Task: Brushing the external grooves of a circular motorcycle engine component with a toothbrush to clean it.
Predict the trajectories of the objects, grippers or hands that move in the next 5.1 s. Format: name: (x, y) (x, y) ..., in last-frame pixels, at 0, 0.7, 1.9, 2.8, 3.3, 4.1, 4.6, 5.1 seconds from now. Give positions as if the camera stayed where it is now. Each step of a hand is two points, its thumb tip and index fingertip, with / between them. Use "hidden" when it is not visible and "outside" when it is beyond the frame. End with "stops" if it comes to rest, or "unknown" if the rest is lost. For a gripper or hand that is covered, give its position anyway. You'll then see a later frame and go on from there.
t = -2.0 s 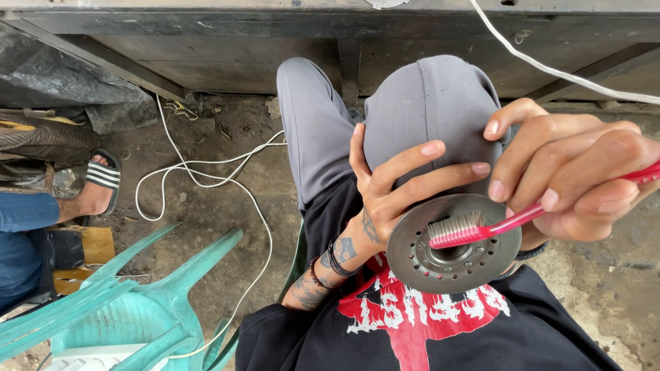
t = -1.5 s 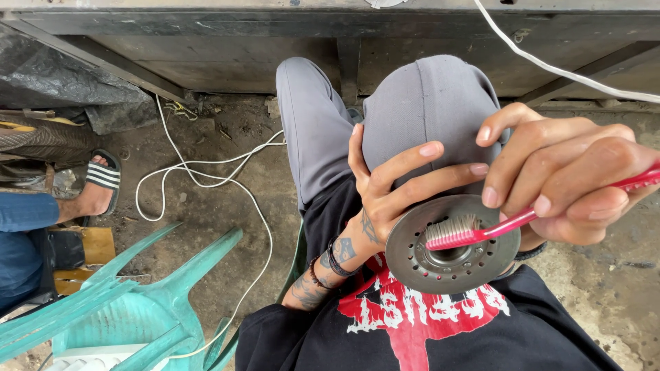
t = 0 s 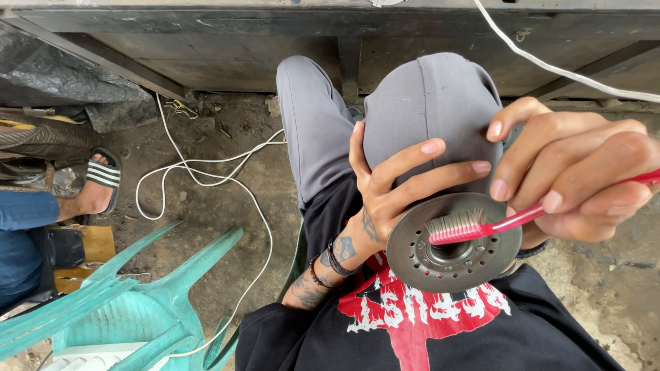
pink toothbrush: (534, 211) (534, 221) (538, 208) (526, 219) (534, 213) (541, 216) (550, 214) (534, 219)
right hand: (638, 196)/(562, 202) (629, 199)/(558, 215) (635, 185)/(571, 202) (617, 199)/(550, 212) (624, 183)/(562, 206) (630, 186)/(564, 210) (520, 220)/(558, 224) (625, 195)/(557, 214)

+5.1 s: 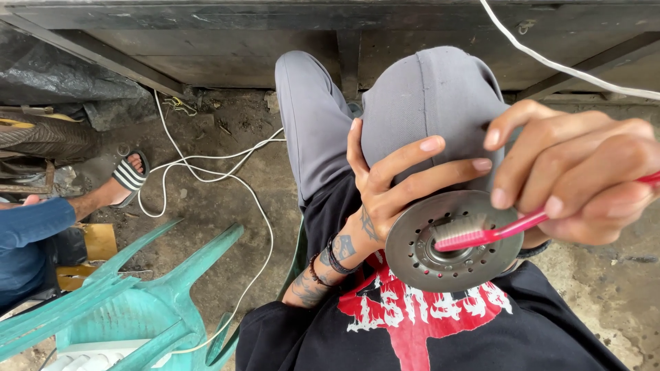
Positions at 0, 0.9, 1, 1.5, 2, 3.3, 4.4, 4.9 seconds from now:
pink toothbrush: (537, 216) (568, 190) (548, 201) (535, 209) (539, 205) (567, 185) (529, 213) (547, 209)
right hand: (632, 192)/(561, 211) (640, 146)/(608, 172) (656, 164)/(578, 196) (639, 179)/(565, 198) (640, 164)/(571, 203) (644, 138)/(612, 164) (619, 182)/(560, 200) (537, 191)/(578, 209)

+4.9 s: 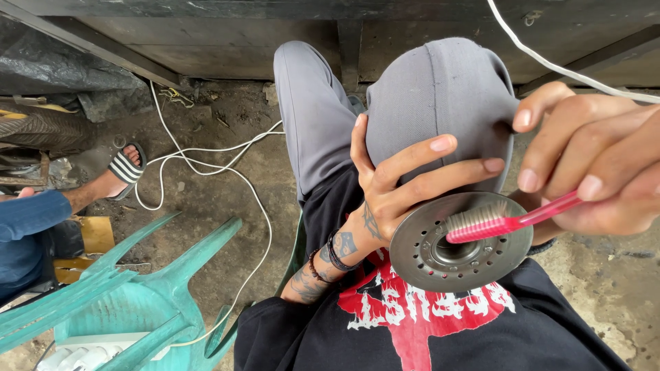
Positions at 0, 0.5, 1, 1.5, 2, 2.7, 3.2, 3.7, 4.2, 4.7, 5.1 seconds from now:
pink toothbrush: (557, 206) (547, 209) (548, 212) (541, 222) (539, 224) (559, 211) (538, 226) (592, 190) (551, 213) (543, 218) (542, 218)
right hand: (547, 188)/(589, 207) (644, 187)/(577, 203) (632, 184)/(582, 212) (635, 199)/(565, 215) (627, 205)/(556, 220) (656, 191)/(588, 210) (620, 211)/(554, 221) outside/(636, 172) (626, 198)/(579, 214) (643, 195)/(569, 208) (640, 194)/(569, 209)

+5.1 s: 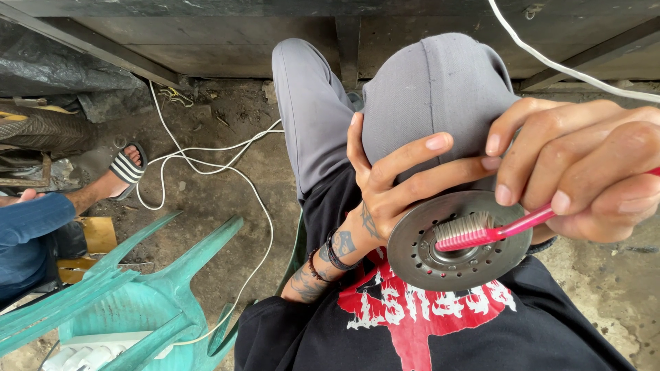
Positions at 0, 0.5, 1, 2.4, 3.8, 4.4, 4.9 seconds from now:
pink toothbrush: (539, 215) (539, 216) (537, 217) (542, 214) (564, 209) (536, 216) (531, 220)
right hand: (639, 191)/(568, 206) (636, 192)/(565, 207) (628, 189)/(562, 208) (646, 192)/(572, 209) (532, 216)/(577, 216) (637, 197)/(568, 207) (609, 193)/(555, 215)

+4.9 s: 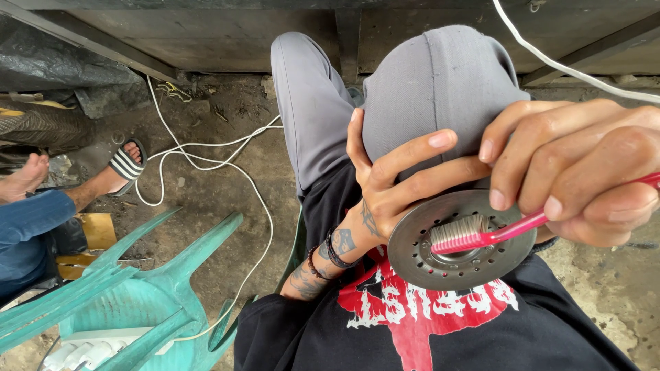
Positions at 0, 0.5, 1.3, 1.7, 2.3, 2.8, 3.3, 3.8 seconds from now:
pink toothbrush: (534, 220) (522, 227) (525, 226) (523, 226) (523, 225) (550, 216) (520, 229) (530, 221)
right hand: (616, 193)/(559, 215) (611, 215)/(542, 220) (621, 210)/(551, 221) (620, 207)/(547, 221) (603, 202)/(548, 218) (542, 223)/(556, 224) (625, 220)/(546, 224) (603, 199)/(557, 220)

